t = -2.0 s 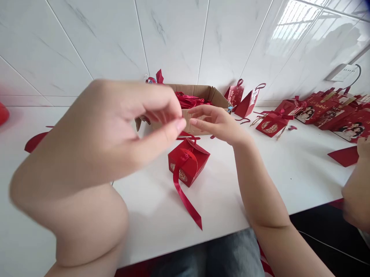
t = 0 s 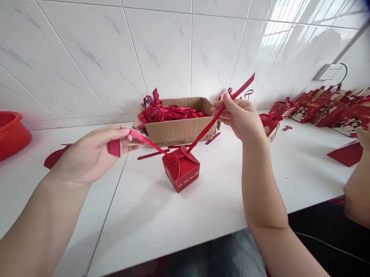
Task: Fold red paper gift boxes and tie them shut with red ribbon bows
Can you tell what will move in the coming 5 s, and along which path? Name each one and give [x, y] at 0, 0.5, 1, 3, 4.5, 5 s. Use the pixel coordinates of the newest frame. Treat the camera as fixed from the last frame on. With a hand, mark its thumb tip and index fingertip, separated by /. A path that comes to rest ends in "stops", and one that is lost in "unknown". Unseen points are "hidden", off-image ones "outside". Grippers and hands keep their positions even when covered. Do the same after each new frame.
small red paper gift box: [182, 168] [179, 168] [177, 169] [180, 166] [187, 156] [188, 155]
red satin ribbon: [186, 152] [185, 152] [183, 154] [186, 116] [185, 127] [188, 125]
left hand: [128, 135]/[132, 143] [159, 93]/[156, 105] [154, 75]/[155, 91] [195, 110]/[192, 101] [190, 108]/[188, 124] [192, 127]/[194, 125]
right hand: [227, 90]/[213, 104] [224, 97]/[214, 113] [194, 113]/[192, 126] [178, 122]/[185, 128] [192, 120]/[186, 125] [194, 119]/[187, 121]

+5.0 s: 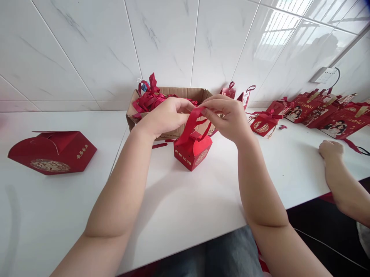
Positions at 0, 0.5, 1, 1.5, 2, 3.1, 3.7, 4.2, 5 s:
small red paper gift box: [193, 151] [193, 151] [194, 151] [193, 151] [189, 154] stops
red satin ribbon: [195, 117] [196, 112] [200, 112] [203, 107] [201, 108] [188, 143] [190, 146] stops
right hand: [204, 110]/[195, 112] [204, 102]/[200, 109] [205, 100]/[198, 106] [209, 100]/[200, 105] [214, 91]/[210, 105] [222, 143]/[229, 146] [197, 150]/[200, 137] [191, 156]/[195, 147] [199, 146]/[203, 145]

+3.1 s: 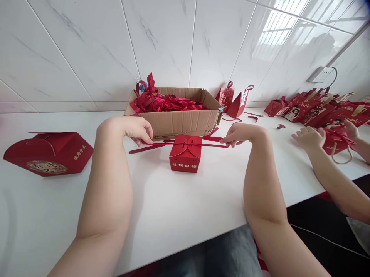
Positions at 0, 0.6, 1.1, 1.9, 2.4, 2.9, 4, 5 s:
left hand: [153, 144]/[152, 141] [185, 157]/[178, 145] [185, 155]/[178, 146] [184, 149]/[180, 145] [187, 146]/[179, 144] [187, 145]/[181, 143] [182, 144]/[177, 144] [184, 149]/[177, 145]
right hand: [221, 143]/[228, 146] [196, 150]/[198, 137] [190, 156]/[194, 147] [198, 146]/[202, 145] [197, 145]/[200, 145] [198, 143]/[199, 142] [199, 145]/[202, 146] [203, 148]/[206, 151]

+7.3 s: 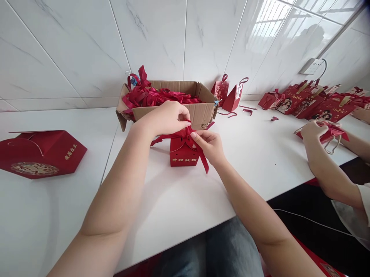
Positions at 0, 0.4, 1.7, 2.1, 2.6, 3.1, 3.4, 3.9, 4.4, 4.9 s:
small red paper gift box: [184, 150] [183, 150] [185, 151] [186, 152] [192, 153] [193, 155] [192, 155] [192, 155] [193, 155] [191, 152]
red satin ribbon: [187, 135] [189, 136] [191, 139] [191, 137] [193, 136] [192, 134] [193, 134] [194, 135] [196, 140] [197, 135]
left hand: [188, 125]/[188, 126] [189, 125]/[189, 127] [184, 139]/[181, 140] [184, 140]/[181, 140] [194, 132]/[187, 139] [198, 113]/[189, 112] [192, 132]/[188, 133] [191, 133]/[187, 131] [197, 138]/[196, 129] [195, 134]/[196, 124]
right hand: [191, 133]/[190, 139] [193, 134]/[201, 149] [192, 139]/[193, 141] [192, 136]/[193, 138] [193, 139]/[190, 139] [194, 133]/[193, 143] [193, 132]/[195, 142] [195, 131]/[200, 131] [194, 131]/[194, 135] [193, 137]/[194, 134]

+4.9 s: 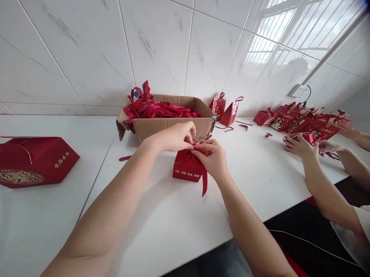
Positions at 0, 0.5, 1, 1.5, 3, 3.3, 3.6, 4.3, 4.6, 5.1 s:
red satin ribbon: [195, 148] [194, 149] [199, 142] [194, 144] [186, 150] [190, 151] [189, 152] [189, 153] stops
left hand: [194, 147]/[194, 138] [193, 145]/[198, 139] [193, 140]/[194, 139] [189, 146]/[191, 147] [181, 146]/[181, 148] [184, 148]/[185, 151] [185, 149]/[185, 153] [182, 149]/[181, 152] [185, 152]/[187, 151] [187, 150]/[185, 153]
right hand: [191, 150]/[192, 147] [193, 149]/[192, 153] [199, 142]/[196, 146] [191, 147]/[189, 146] [196, 153]/[195, 151] [200, 145]/[198, 140] [196, 151]/[194, 149] [203, 154]/[190, 149] [204, 153]/[193, 153] [203, 156]/[190, 157]

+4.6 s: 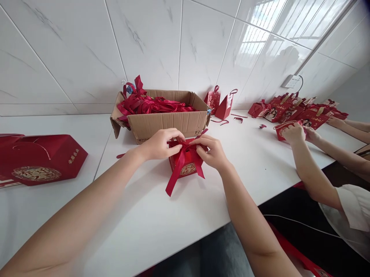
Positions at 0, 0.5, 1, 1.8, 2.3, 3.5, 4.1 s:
right hand: [200, 147]/[189, 147] [199, 149]/[186, 151] [201, 147]/[187, 145] [194, 148]/[191, 149] [189, 151]/[190, 152] [190, 151]/[188, 154] [193, 151]/[189, 154]

